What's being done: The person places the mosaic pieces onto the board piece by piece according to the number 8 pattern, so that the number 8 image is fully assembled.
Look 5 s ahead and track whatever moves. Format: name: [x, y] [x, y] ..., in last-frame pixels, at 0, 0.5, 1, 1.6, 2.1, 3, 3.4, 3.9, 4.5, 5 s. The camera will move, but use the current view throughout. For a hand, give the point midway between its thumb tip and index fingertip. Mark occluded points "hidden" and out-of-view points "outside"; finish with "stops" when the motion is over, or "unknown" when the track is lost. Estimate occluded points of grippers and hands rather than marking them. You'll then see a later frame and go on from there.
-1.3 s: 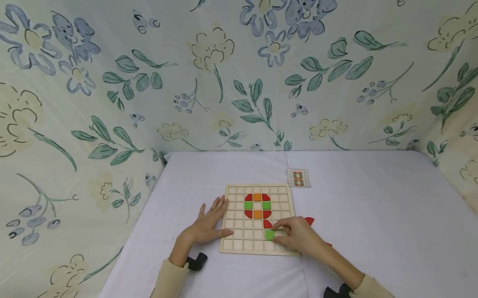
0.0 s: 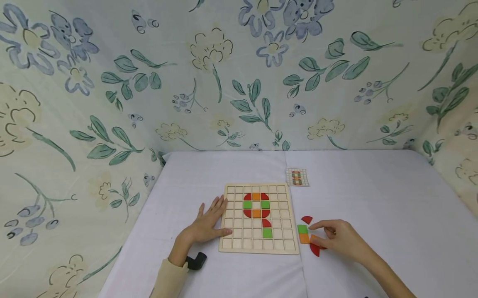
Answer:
red quarter-circle tile: [326, 243] [325, 244] [324, 236] [325, 229] [313, 225] [269, 244] stops
right hand: [313, 237] [324, 244] [327, 241] [329, 233] [317, 230] [272, 249] [271, 248] [271, 245] [308, 227] [312, 223]

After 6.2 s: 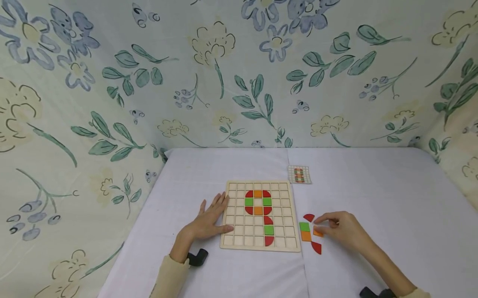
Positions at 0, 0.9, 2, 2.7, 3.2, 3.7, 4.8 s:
orange square tile: [318, 232] [319, 228] [263, 219] [258, 220] stops
right hand: [319, 230] [325, 232] [268, 222] [264, 222] [283, 222] [312, 236] [314, 240]

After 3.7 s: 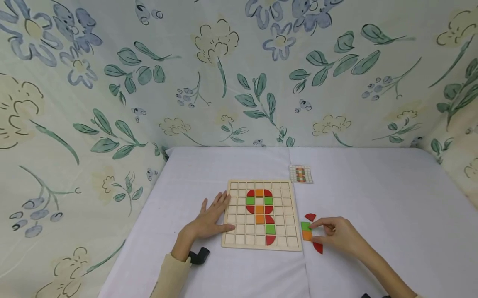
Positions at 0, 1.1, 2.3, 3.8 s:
orange square tile: [307, 235] [307, 236] [261, 239] [260, 239]
right hand: [314, 236] [315, 239] [268, 243] [325, 248]

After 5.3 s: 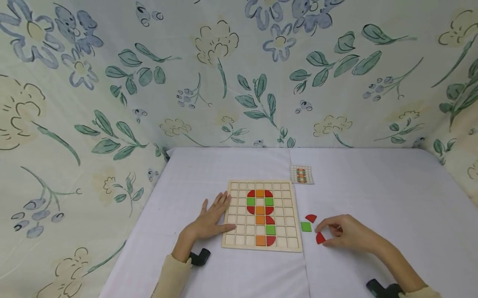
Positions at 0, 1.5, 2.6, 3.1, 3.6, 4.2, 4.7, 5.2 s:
red quarter-circle tile: [320, 238] [265, 219] [251, 219] stops
right hand: [324, 241] [271, 222] [255, 221] [260, 219] [300, 217] [315, 220] [318, 218] [314, 217]

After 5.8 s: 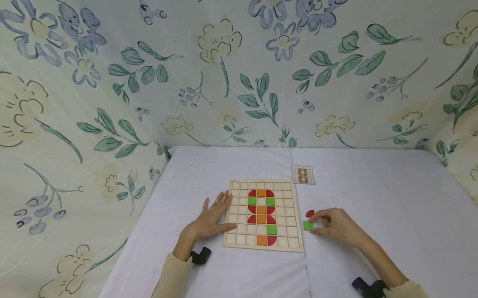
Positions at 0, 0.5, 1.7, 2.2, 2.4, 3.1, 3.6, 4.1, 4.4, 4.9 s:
green square tile: [308, 226] [271, 225] [252, 229] stops
red quarter-circle tile: [310, 214] [310, 214] [310, 214] [310, 214] [310, 214] [307, 218] [307, 218] [304, 215] [278, 229] [255, 240]
right hand: [314, 228] [277, 228] [255, 231] [288, 220] [308, 215] [313, 219] [310, 220] [307, 219] [282, 232] [258, 242]

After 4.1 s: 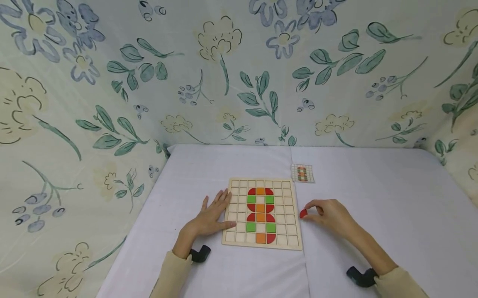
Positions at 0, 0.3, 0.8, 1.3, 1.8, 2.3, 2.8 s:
red quarter-circle tile: [303, 214] [277, 228] [254, 238] [253, 238] stops
right hand: [307, 217] [281, 230] [257, 240] stops

